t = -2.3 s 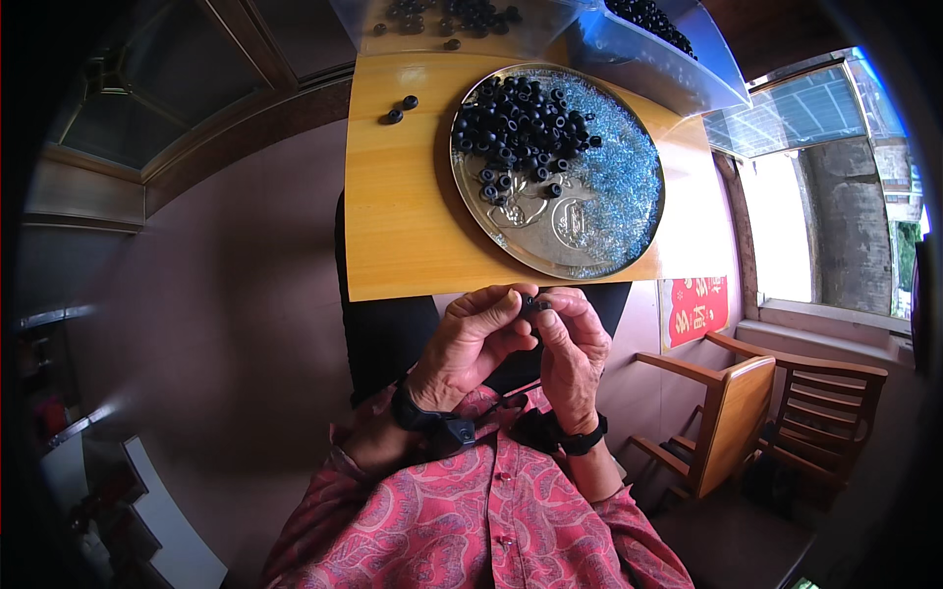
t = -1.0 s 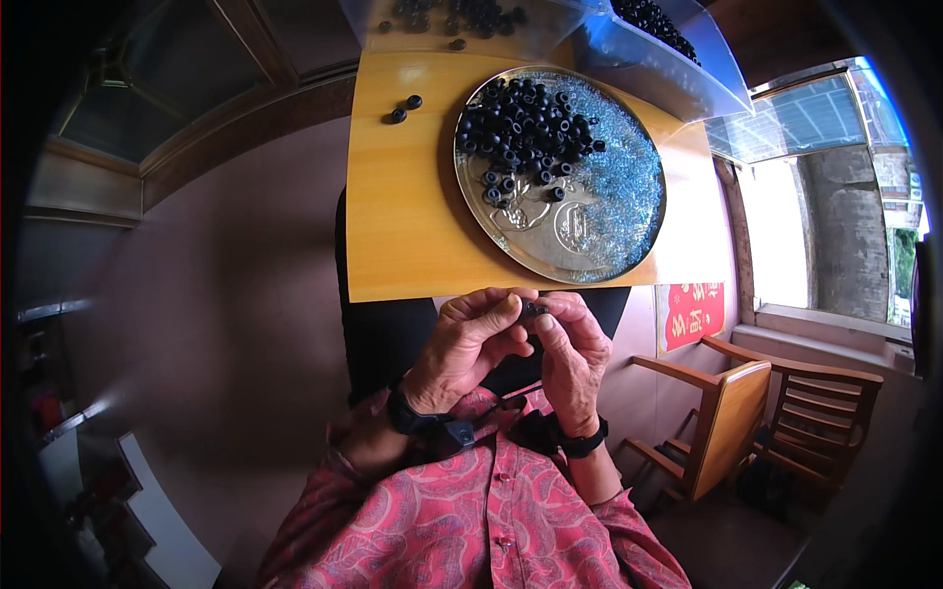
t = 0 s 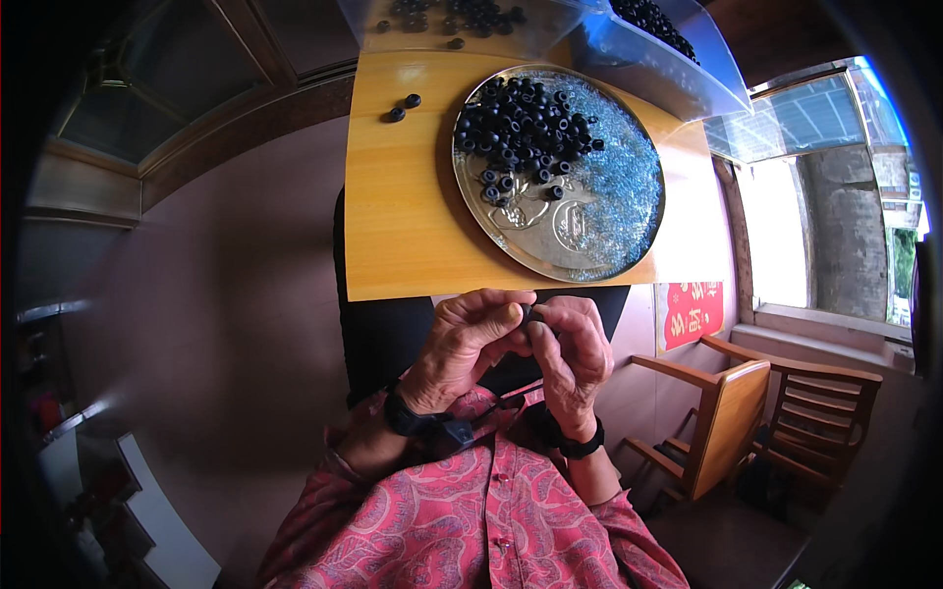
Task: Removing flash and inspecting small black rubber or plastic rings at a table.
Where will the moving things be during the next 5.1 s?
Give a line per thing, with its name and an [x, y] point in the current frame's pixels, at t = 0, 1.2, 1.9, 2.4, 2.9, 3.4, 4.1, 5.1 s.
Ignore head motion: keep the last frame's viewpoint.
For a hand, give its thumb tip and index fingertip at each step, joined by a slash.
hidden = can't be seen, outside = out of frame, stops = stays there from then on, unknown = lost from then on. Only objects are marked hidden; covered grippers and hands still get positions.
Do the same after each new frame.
black plastic ring: [526, 314] [519, 326] hidden hidden hidden [491, 314] [501, 322] hidden
left hand: [510, 309]/[525, 298] [505, 322]/[518, 313] [520, 340]/[524, 327] [518, 347]/[524, 330] [507, 324]/[519, 317] [467, 300]/[499, 307] [481, 312]/[507, 309] [513, 325]/[525, 312]
right hand: [533, 325]/[545, 309] [528, 337]/[534, 322] [510, 352]/[526, 336] [506, 360]/[535, 352] [515, 345]/[528, 333] [471, 335]/[488, 285] [486, 339]/[495, 294] [526, 337]/[531, 323]

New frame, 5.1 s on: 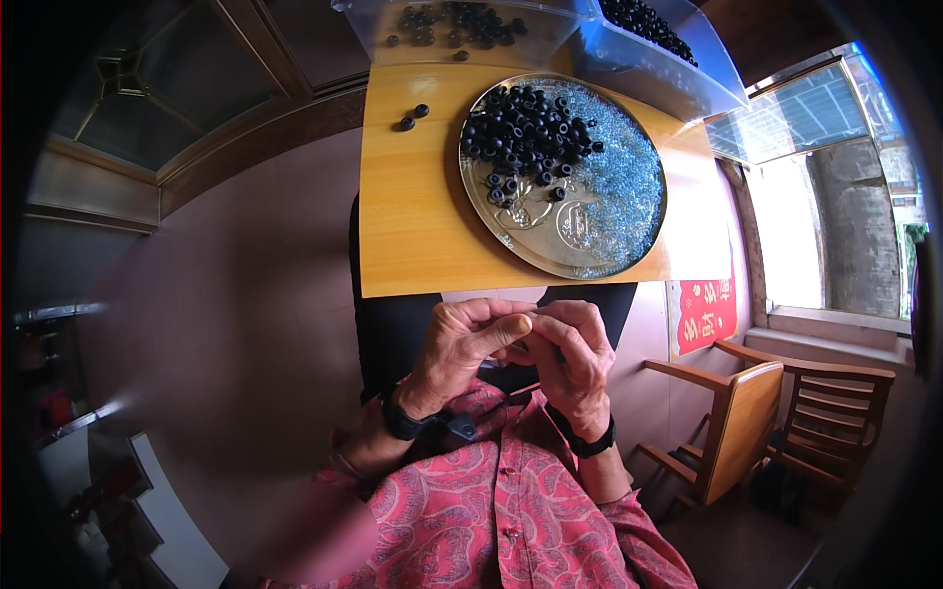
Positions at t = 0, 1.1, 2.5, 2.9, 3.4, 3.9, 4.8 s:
left hand: [518, 319]/[530, 308] [523, 338]/[529, 309] [517, 328]/[524, 306] [511, 322]/[519, 307] [510, 324]/[519, 310] [499, 311]/[517, 295] [487, 297]/[500, 283]
right hand: [531, 331]/[534, 316] [537, 332]/[543, 312] [534, 329]/[539, 312] [531, 330]/[536, 310] [516, 336]/[522, 317] [521, 322]/[541, 286] [492, 320]/[495, 289]

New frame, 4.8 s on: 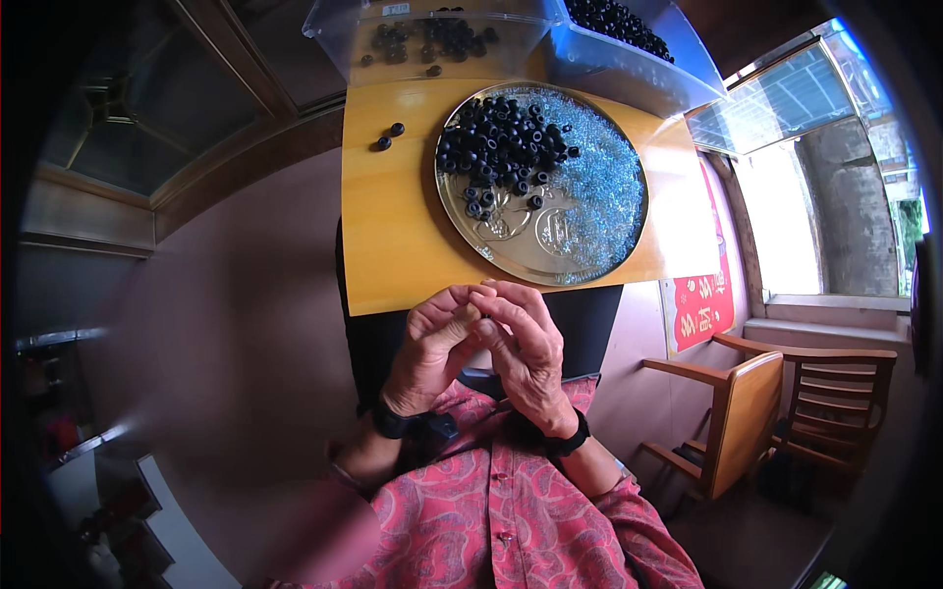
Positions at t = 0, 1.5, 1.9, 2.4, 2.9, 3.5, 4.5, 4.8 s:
black plastic ring: hidden [493, 289] [489, 286] [491, 281] [481, 274] [497, 283] [498, 285] [506, 285]
small black plastic insert: hidden [522, 287] [528, 277] [524, 250] [519, 226] stops
left hand: [469, 306]/[482, 291] [491, 295]/[501, 275] [481, 290]/[494, 270] [478, 286]/[493, 260] [465, 275]/[479, 258] [494, 284]/[501, 263] [481, 281]/[496, 267] [490, 280]/[505, 268]
right hand: [476, 328]/[476, 298] [529, 287]/[523, 282] [538, 281]/[530, 272] [540, 274]/[535, 267] [530, 252]/[531, 230] [510, 287]/[501, 268] [530, 289]/[524, 281] [540, 289]/[537, 278]

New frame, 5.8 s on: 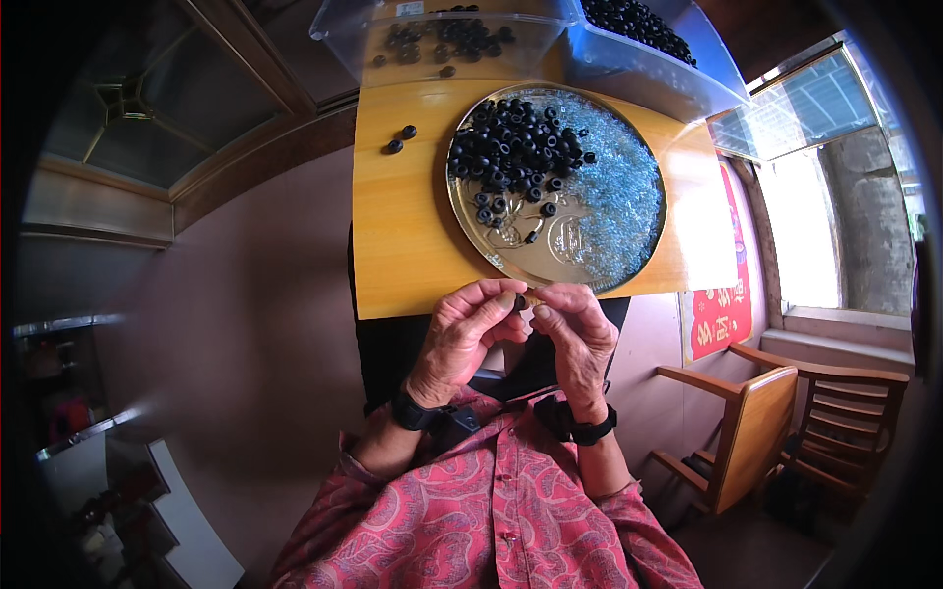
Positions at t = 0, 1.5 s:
black plastic ring: [520, 302] [502, 297]
left hand: [503, 296]/[520, 286] [483, 291]/[503, 283]
right hand: [539, 311]/[543, 296] [541, 247]/[545, 229]

